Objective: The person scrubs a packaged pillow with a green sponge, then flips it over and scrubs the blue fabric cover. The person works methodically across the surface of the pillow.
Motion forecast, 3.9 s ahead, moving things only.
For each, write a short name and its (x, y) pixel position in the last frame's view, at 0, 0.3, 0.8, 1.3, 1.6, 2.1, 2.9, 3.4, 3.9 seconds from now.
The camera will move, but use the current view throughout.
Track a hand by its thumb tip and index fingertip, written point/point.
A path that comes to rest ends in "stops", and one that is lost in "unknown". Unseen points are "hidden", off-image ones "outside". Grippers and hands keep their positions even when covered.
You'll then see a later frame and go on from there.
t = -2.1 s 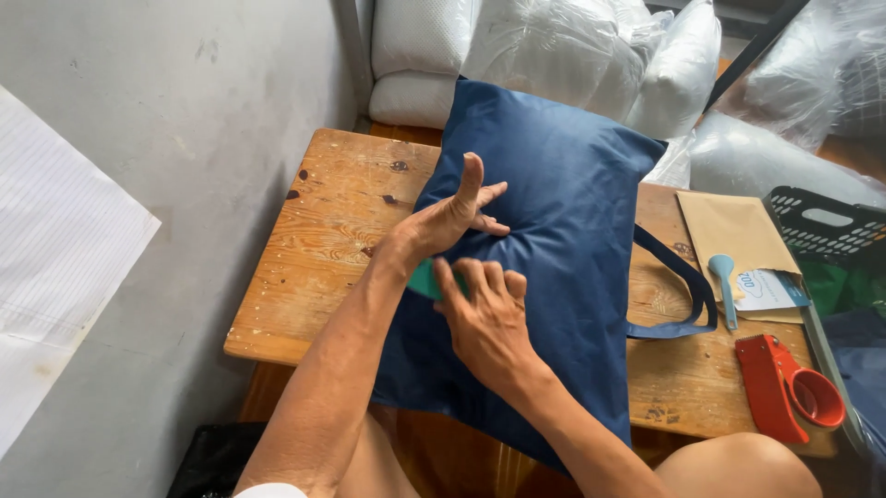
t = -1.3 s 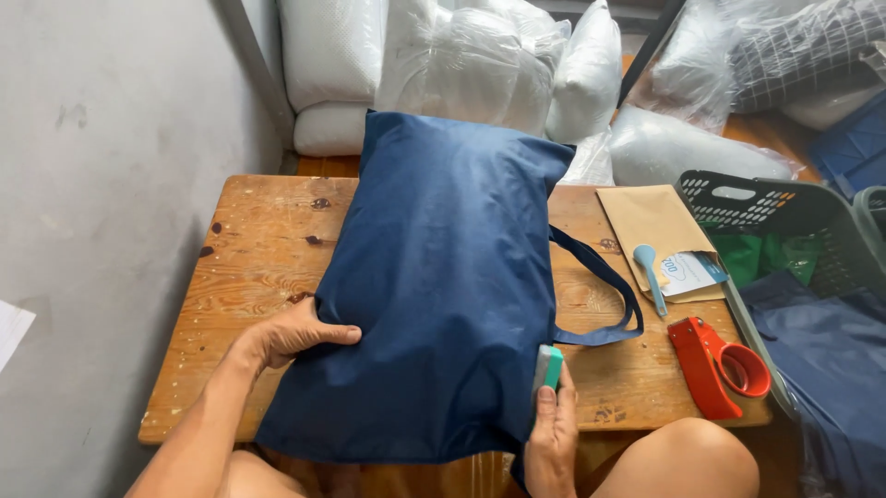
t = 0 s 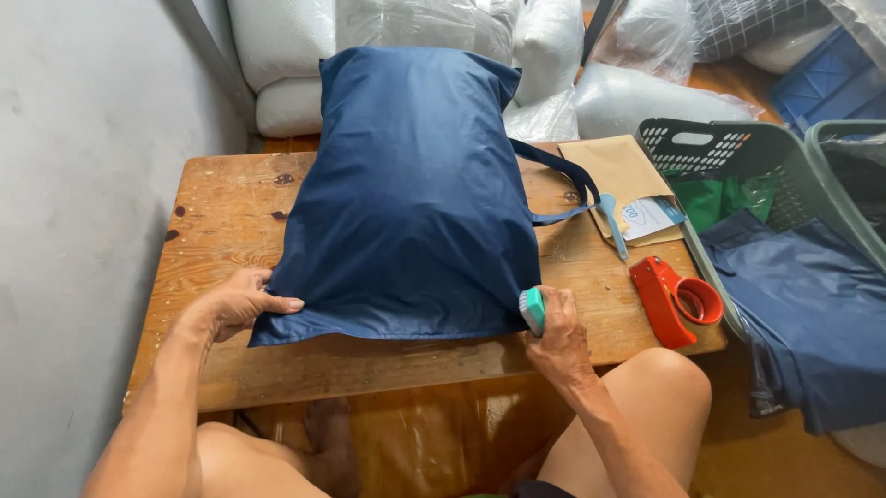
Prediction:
green scrubbing sponge brush: (532, 310) (563, 324) (578, 290) (474, 268) (498, 321) (536, 368) (555, 378) (452, 263) (446, 295)
left hand: (309, 308)/(299, 290) (318, 278)/(246, 245) (468, 307)/(465, 315) (459, 340)/(455, 347) (453, 342)/(456, 359) (458, 344)/(446, 379) (459, 345)/(448, 377) (462, 353)/(461, 356) (396, 349)/(399, 357)
right hand: (533, 334)/(535, 289) (531, 325)/(557, 294) (585, 287)/(596, 244) (484, 267)/(469, 256) (509, 331)/(485, 309) (553, 385)/(517, 353) (575, 382)/(551, 372) (457, 274)/(455, 252) (452, 300)/(445, 289)

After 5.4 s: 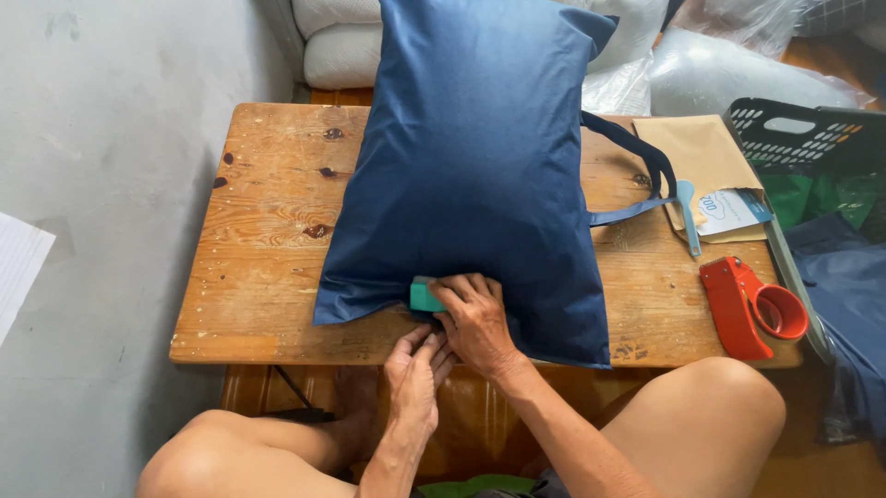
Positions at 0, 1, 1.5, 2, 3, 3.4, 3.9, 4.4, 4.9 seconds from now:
navy blue pillow bag with handles: (473, 173) (467, 177) (475, 181) (467, 183) (495, 193) (488, 186) (486, 185) (480, 185) (474, 188)
green scrubbing sponge brush: (432, 295) (388, 225) (386, 309) (506, 335) (666, 255) (412, 227) (398, 265) (381, 293) (366, 348)
left hand: (434, 334)/(432, 323) (363, 316)/(361, 337) (358, 324)/(362, 331) (354, 320)/(358, 324) (395, 347)/(385, 335) (383, 351)/(388, 365) (384, 353)/(388, 361) (383, 356)/(394, 364) (418, 237)/(420, 204)
right hand: (442, 309)/(429, 286) (396, 240)/(390, 216) (386, 327)/(386, 296) (520, 325)/(496, 299) (629, 263)/(688, 236) (424, 237)/(416, 210) (414, 272)/(397, 248) (387, 309)/(381, 275) (398, 321)/(398, 302)

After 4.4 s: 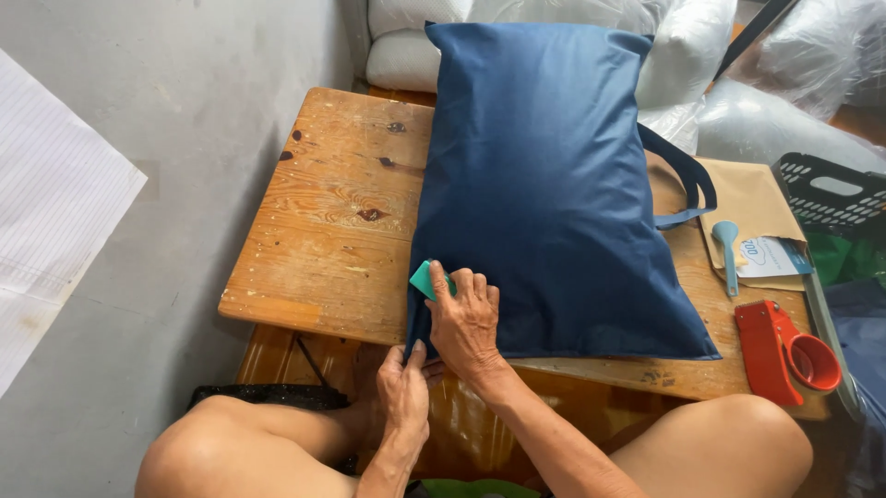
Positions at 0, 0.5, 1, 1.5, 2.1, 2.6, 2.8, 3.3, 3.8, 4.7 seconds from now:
navy blue pillow bag with handles: (540, 194) (548, 192) (550, 199) (550, 188) (545, 182) (557, 184) (547, 181) (551, 182) (553, 185) (549, 193)
green scrubbing sponge brush: (431, 281) (409, 330) (386, 383) (416, 352) (448, 318) (466, 289) (484, 246) (428, 303) (506, 259) (510, 422)
left hand: (419, 342)/(428, 352) (488, 229)/(492, 199) (521, 261)/(555, 208) (574, 197)/(532, 234) (559, 204)/(520, 239) (571, 184)/(531, 236) (569, 173)/(542, 221) (562, 176)/(542, 217) (553, 159)/(558, 195) (567, 229)/(578, 175)
right hand: (432, 297)/(435, 263) (437, 312)/(440, 293) (392, 405)/(388, 367) (485, 241)/(494, 236) (448, 337)/(450, 305) (467, 313)/(469, 277) (476, 247)/(486, 229) (423, 319)/(433, 289) (514, 272)/(514, 242) (528, 438)/(504, 403)

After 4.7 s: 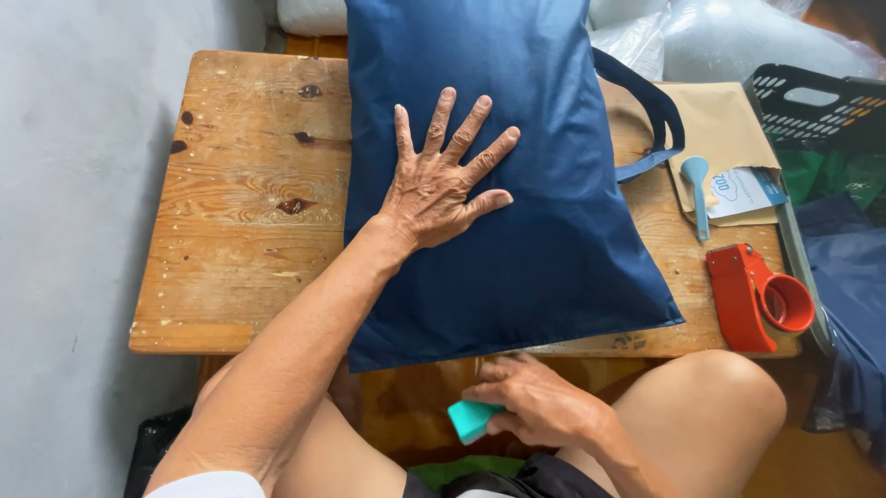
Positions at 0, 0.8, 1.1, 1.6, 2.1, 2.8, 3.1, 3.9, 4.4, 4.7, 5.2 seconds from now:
navy blue pillow bag with handles: (485, 159) (488, 156) (492, 159) (495, 154) (494, 146) (490, 147) (494, 140) (489, 149) (478, 158) (474, 145) (476, 138)
green scrubbing sponge brush: (473, 418) (509, 274) (519, 304) (586, 259) (573, 247) (684, 280) (598, 192) (680, 293) (564, 266) (583, 185) (581, 164)
left hand: (511, 199)/(517, 132) (520, 188)/(526, 139) (548, 205)/(531, 141) (553, 199)/(562, 128) (555, 207)/(569, 137) (552, 205)/(562, 139) (552, 206)/(566, 139) (553, 205)/(563, 136) (370, 92)/(364, 142) (370, 129)/(377, 150) (460, 221)/(451, 231)
right hand: (493, 432)/(465, 398) (518, 279)/(512, 264) (527, 322)/(524, 293) (567, 264)/(648, 216) (561, 242)/(605, 206) (657, 282)/(702, 247) (583, 203)/(614, 161) (658, 303)/(680, 269) (571, 251)/(586, 226) (578, 186)/(604, 165) (567, 184)/(615, 120)

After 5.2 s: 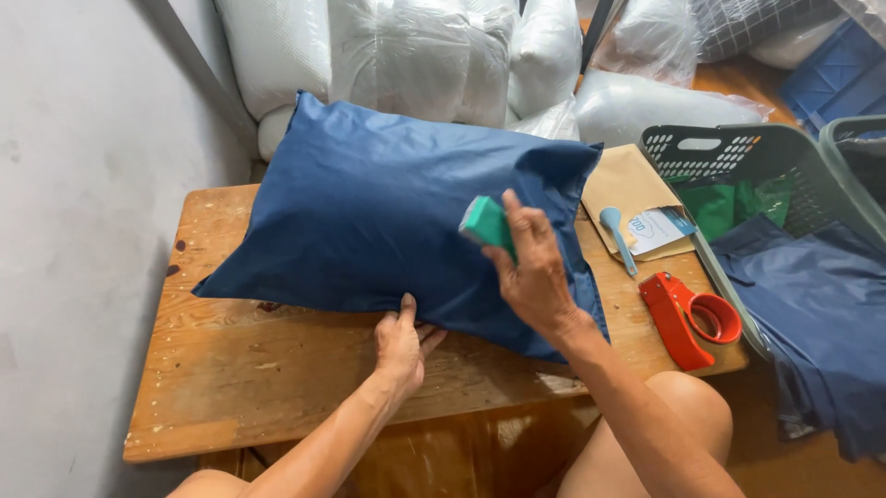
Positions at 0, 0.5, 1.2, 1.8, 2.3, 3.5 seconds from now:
green scrubbing sponge brush: (490, 228) (473, 223) (497, 273) (510, 349) (529, 281) (446, 296)
left hand: (411, 289)/(411, 300) (334, 255)/(323, 262) (376, 314)/(362, 318) (397, 337)/(385, 339) (398, 336)/(387, 335) (398, 321)/(372, 321)
right hand: (484, 245)/(505, 193) (471, 242)/(482, 206) (500, 285)/(495, 257) (521, 362)/(506, 336) (534, 293)/(533, 270) (450, 309)/(447, 286)

